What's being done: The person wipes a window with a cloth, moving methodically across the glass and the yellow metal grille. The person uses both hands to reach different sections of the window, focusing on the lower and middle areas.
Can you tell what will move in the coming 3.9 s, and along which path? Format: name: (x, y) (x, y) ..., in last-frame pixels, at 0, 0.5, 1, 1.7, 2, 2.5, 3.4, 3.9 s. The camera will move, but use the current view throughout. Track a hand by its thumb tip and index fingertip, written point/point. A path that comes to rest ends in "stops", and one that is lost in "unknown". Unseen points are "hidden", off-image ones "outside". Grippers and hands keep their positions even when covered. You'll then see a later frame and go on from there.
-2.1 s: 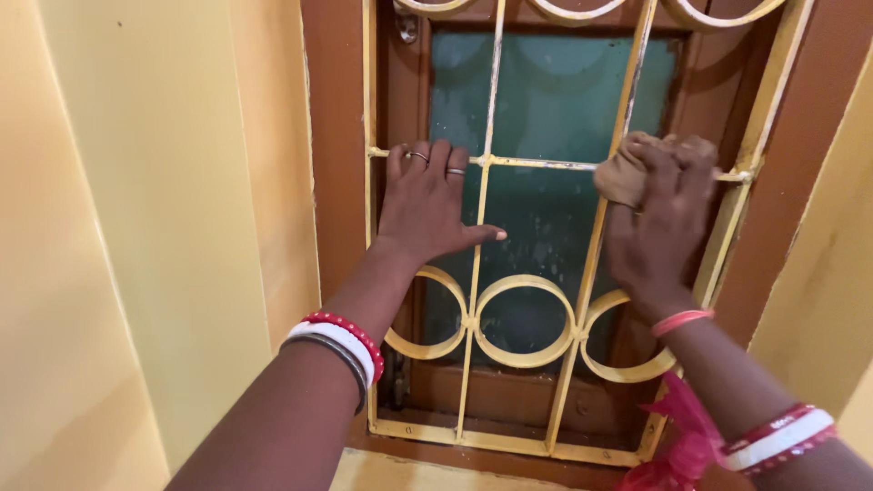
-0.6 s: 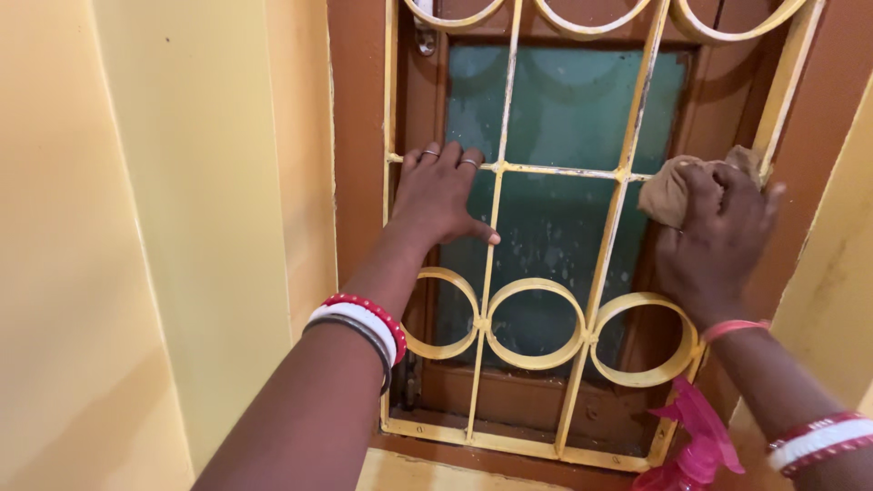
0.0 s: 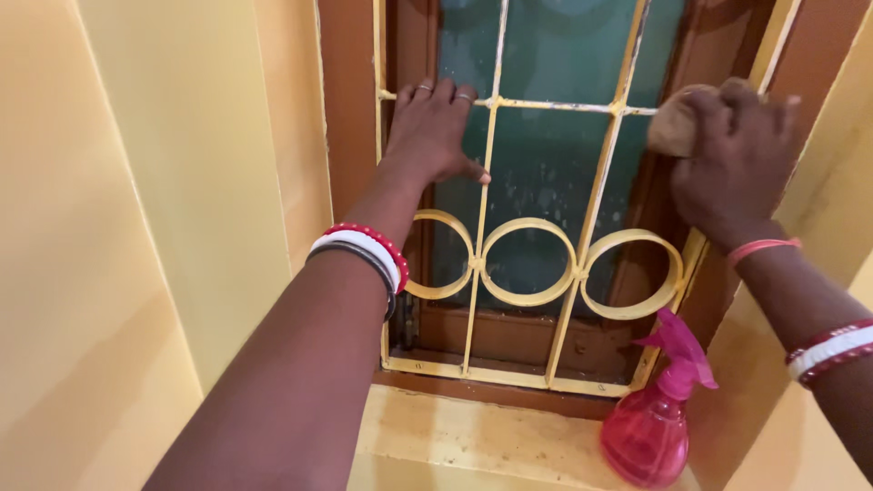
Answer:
brown cloth: (685, 120) (626, 115) (685, 117) (612, 105) (522, 115) (628, 118) (497, 96) (515, 98)
left hand: (484, 187)/(468, 95) (482, 188)/(467, 96) (483, 187)/(468, 99) (483, 187)/(468, 101) (475, 166)/(472, 95) (487, 187)/(472, 97) (427, 56)/(436, 63) (551, 130)/(486, 64)
right hand: (693, 150)/(690, 113) (610, 137)/(622, 94) (675, 147)/(689, 110) (573, 145)/(576, 87) (491, 141)/(495, 86) (617, 158)/(614, 112) (485, 127)/(475, 69) (595, 79)/(647, 6)

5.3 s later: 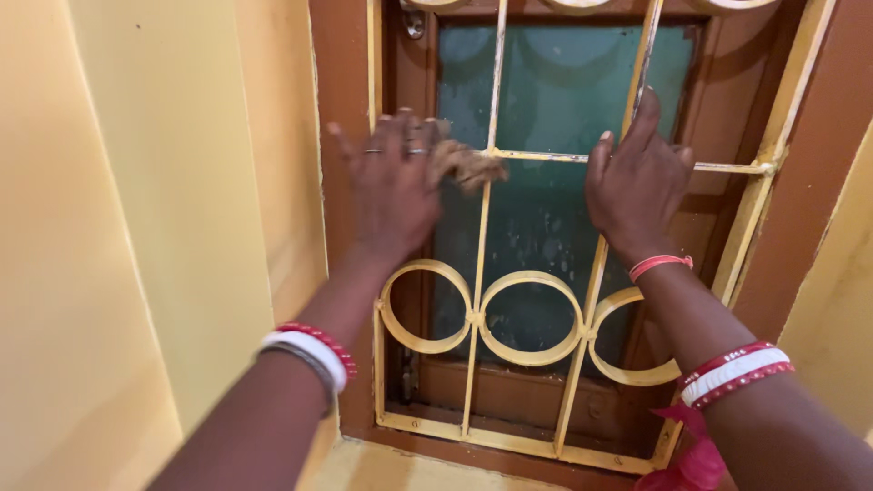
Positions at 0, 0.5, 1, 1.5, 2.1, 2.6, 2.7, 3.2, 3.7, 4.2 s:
brown cloth: (453, 162) (500, 147) (412, 160) (441, 128) (441, 145) (479, 145) (442, 143) (504, 143) (438, 136) (492, 149)
left hand: (431, 165)/(424, 123) (537, 146)/(489, 111) (424, 172)/(411, 121) (452, 142)/(422, 83) (446, 167)/(427, 96) (467, 174)/(463, 119) (425, 167)/(431, 115) (508, 169)/(484, 113) (431, 165)/(415, 113) (478, 171)/(473, 123)
right hand: (607, 140)/(651, 86) (608, 139)/(650, 87) (609, 139)/(652, 89) (607, 142)/(650, 92) (608, 136)/(652, 91) (608, 138)/(648, 86) (609, 139)/(648, 88) (612, 139)/(650, 90) (615, 134)/(649, 91) (619, 140)/(648, 103)

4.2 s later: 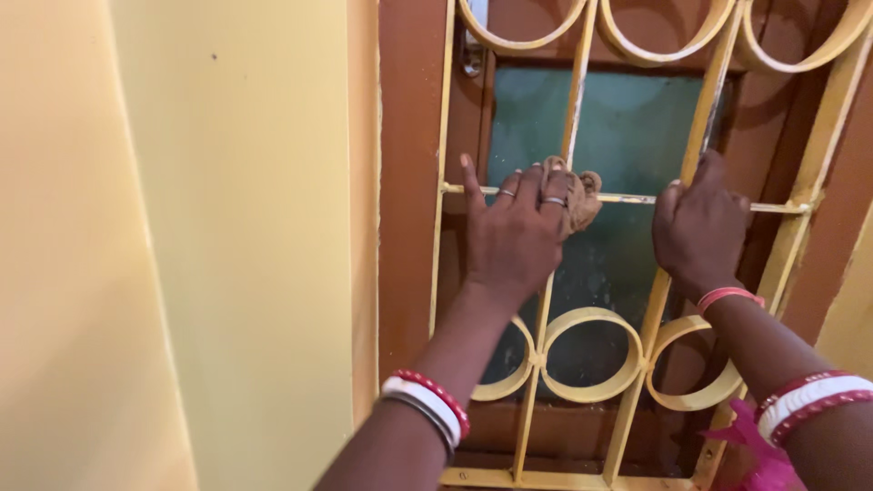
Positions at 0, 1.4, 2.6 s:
brown cloth: (572, 195) (495, 176) (560, 199)
left hand: (553, 216)/(553, 169) (505, 190)/(469, 150) (540, 225)/(556, 173)

